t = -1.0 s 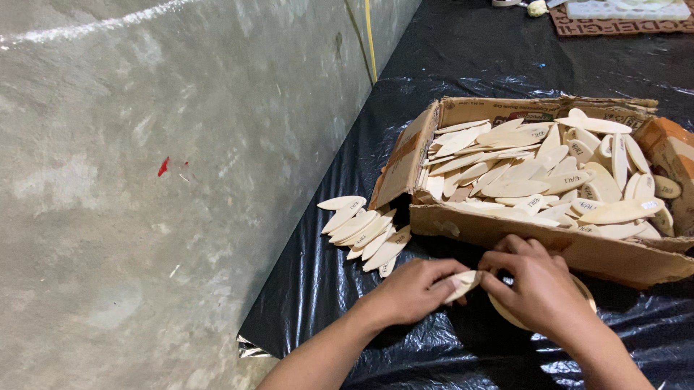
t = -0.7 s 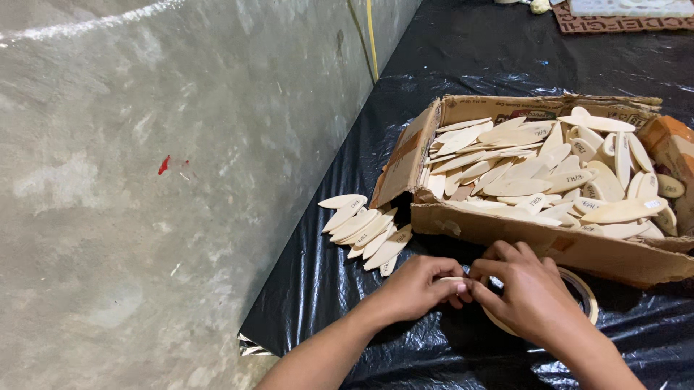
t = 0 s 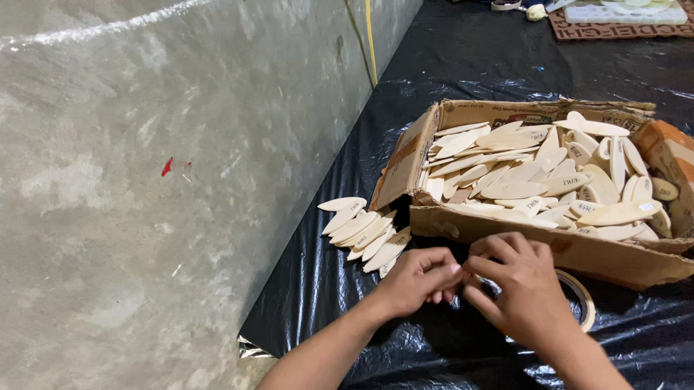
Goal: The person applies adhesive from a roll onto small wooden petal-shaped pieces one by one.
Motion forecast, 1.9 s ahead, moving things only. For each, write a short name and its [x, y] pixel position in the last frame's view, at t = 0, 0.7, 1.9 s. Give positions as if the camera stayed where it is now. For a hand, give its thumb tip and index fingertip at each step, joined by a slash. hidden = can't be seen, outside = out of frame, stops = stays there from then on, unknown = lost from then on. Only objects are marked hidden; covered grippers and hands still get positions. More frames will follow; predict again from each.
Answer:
wooden petal-shaped piece: [453, 271] [372, 211] hidden
roll of adhesive tape: [512, 300] [547, 300] [621, 324]
left hand: [461, 268]/[454, 285] [368, 222]/[373, 194] [532, 208]/[535, 220]
right hand: [463, 290]/[467, 276] [481, 295]/[483, 299] [566, 294]/[573, 308]

